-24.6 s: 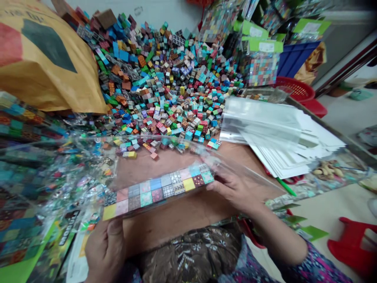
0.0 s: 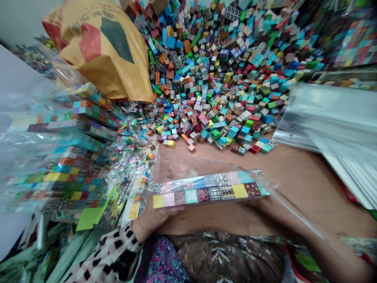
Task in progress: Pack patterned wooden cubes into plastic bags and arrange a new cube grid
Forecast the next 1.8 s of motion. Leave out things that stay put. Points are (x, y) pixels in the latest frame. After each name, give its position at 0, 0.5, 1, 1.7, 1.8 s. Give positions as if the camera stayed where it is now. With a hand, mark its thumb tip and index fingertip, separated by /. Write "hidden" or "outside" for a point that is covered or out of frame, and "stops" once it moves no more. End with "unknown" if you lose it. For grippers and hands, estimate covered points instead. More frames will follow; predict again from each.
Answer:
left hand: (187, 204)/(181, 182) (188, 205)/(186, 186) (187, 205)/(186, 196) (186, 204)/(188, 193) (187, 203)/(189, 195)
right hand: (241, 191)/(232, 184) (237, 194)/(235, 192) (237, 200)/(236, 167) (234, 192)/(229, 182) (235, 194)/(228, 183)

